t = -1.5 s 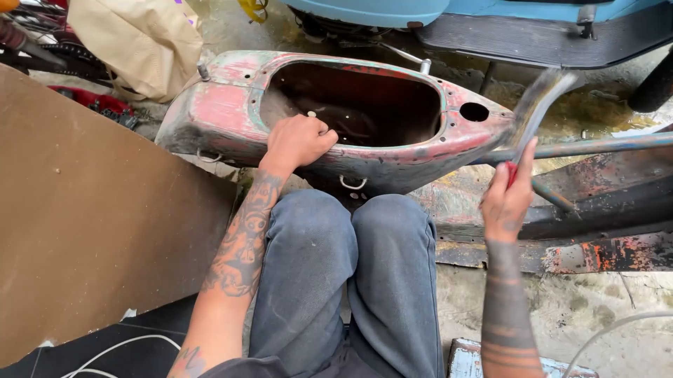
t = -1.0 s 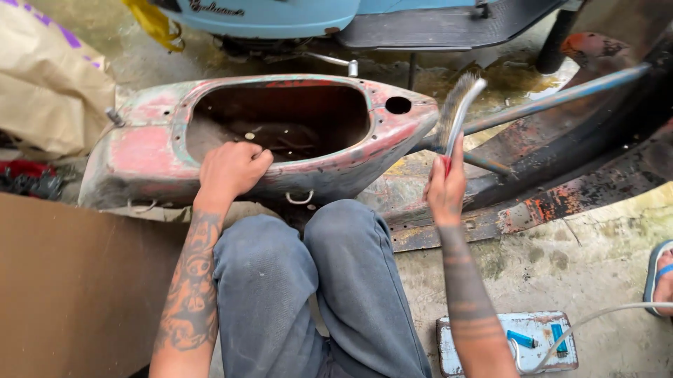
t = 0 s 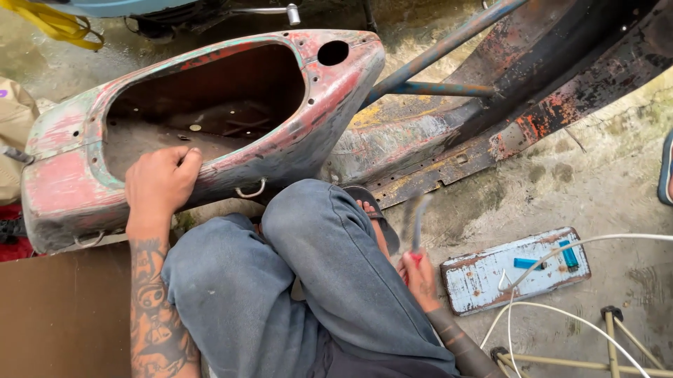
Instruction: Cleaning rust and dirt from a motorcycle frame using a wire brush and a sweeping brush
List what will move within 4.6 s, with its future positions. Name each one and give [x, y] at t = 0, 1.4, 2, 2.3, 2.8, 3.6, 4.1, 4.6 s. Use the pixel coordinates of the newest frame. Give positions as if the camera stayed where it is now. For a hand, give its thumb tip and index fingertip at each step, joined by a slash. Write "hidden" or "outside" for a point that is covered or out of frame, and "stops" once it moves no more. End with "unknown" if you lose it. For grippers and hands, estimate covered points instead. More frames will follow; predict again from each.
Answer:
wire brush with red handle: [416, 239] [373, 129] [381, 94] [380, 108] [365, 139] [397, 52] [394, 52] [389, 74]
right hand: [405, 254]/[405, 259] [378, 162]/[383, 127] [384, 130]/[392, 91] [381, 141]/[388, 104] [367, 169]/[374, 133] [394, 88]/[407, 47] [396, 94]/[407, 53] [385, 113]/[397, 72]

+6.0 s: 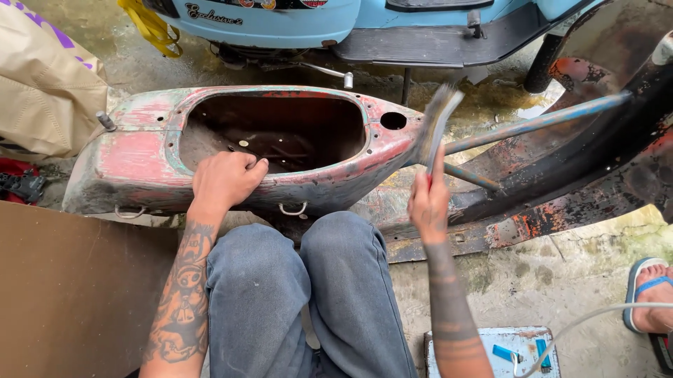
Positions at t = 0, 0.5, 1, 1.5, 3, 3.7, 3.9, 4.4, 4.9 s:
wire brush with red handle: [433, 145] [441, 129] [438, 133] [428, 166] [426, 171] [460, 143] [438, 167] [451, 126] [427, 217]
right hand: [422, 173]/[440, 145] [433, 157]/[449, 126] [427, 163]/[446, 132] [421, 193]/[437, 165] [420, 197]/[437, 171] [447, 156]/[469, 141] [427, 186]/[448, 165] [446, 149]/[461, 121] [424, 245]/[434, 219]

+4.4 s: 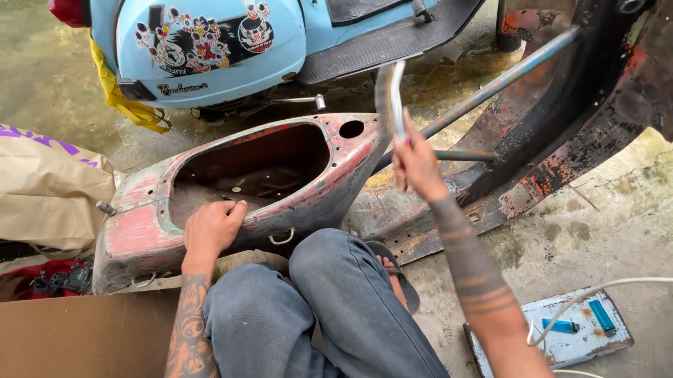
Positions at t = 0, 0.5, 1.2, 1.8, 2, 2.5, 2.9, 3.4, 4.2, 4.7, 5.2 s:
wire brush with red handle: [396, 118] [409, 208] [398, 209] [401, 178] [408, 212] [405, 177] [397, 140] [399, 202] [402, 154] [392, 205] [386, 203]
right hand: [399, 140]/[405, 110] [414, 236]/[417, 208] [405, 236]/[405, 213] [406, 203]/[411, 176] [408, 235]/[413, 212] [404, 202]/[414, 178] [402, 170]/[406, 143] [406, 227]/[405, 202] [403, 179]/[411, 152] [396, 233]/[400, 207] [388, 232]/[392, 204]

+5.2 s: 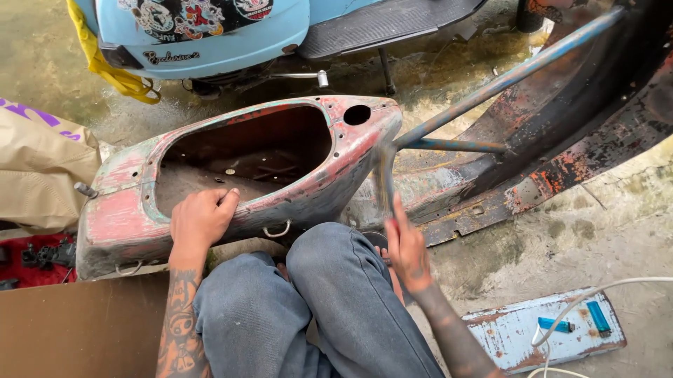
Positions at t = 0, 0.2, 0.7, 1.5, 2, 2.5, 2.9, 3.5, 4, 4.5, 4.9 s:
wire brush with red handle: [387, 195] [393, 173] [390, 184] [358, 119] [345, 115] [360, 137] [372, 118] [357, 127] [364, 128] [377, 122] [375, 140]
right hand: [387, 226]/[393, 196] [397, 199]/[402, 172] [395, 218]/[398, 186] [375, 138]/[354, 107] [371, 146]/[349, 115] [377, 149]/[357, 127] [390, 137]/[373, 107] [380, 148]/[361, 121] [384, 142]/[361, 114] [395, 139]/[378, 107] [399, 153]/[378, 125]

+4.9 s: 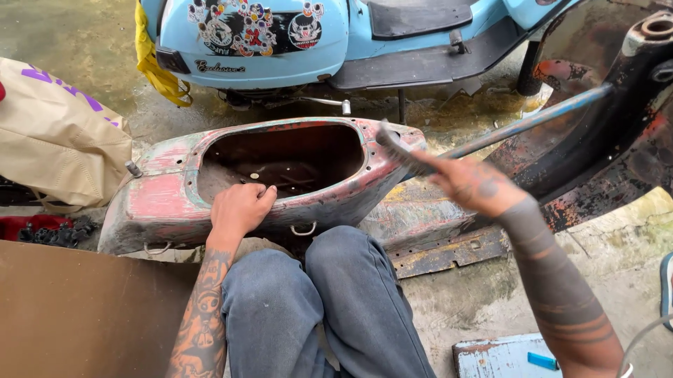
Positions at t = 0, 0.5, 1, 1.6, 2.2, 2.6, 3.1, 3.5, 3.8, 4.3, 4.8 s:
wire brush with red handle: [413, 161] [418, 199] [435, 138] [427, 148] [430, 157] [409, 227] [433, 164] [429, 175] [424, 182] [444, 136] [418, 200]
right hand: [435, 173]/[416, 149] [413, 221]/[424, 195] [430, 162]/[442, 132] [423, 175]/[433, 148] [425, 182]/[437, 157] [406, 252]/[414, 227] [430, 190]/[440, 165] [424, 196]/[435, 171] [421, 205]/[431, 180] [438, 162]/[452, 135] [417, 226]/[426, 202]

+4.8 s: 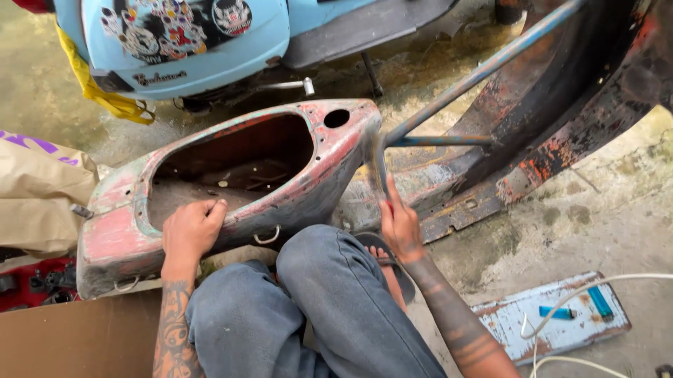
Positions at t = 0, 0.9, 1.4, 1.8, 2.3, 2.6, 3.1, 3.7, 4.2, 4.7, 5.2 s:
wire brush with red handle: [380, 176] [386, 124] [396, 246] [446, 247] [428, 263] [373, 231] [355, 205] [358, 224] [384, 182] [382, 133] [390, 133]
left hand: [226, 206]/[217, 229] [224, 207]/[215, 230] [227, 201]/[211, 232] [221, 204]/[206, 202] [216, 198]/[210, 220] [222, 201]/[209, 208] [222, 198]/[212, 220] stops
right hand: [384, 205]/[388, 177] [388, 153]/[397, 124] [398, 265]/[410, 240] [438, 278]/[443, 255] [429, 311]/[442, 276] [372, 256]/[384, 222] [349, 229]/[362, 197] [356, 245]/[369, 217] [379, 191]/[379, 186] [382, 141]/[382, 154] [389, 143]/[393, 161]

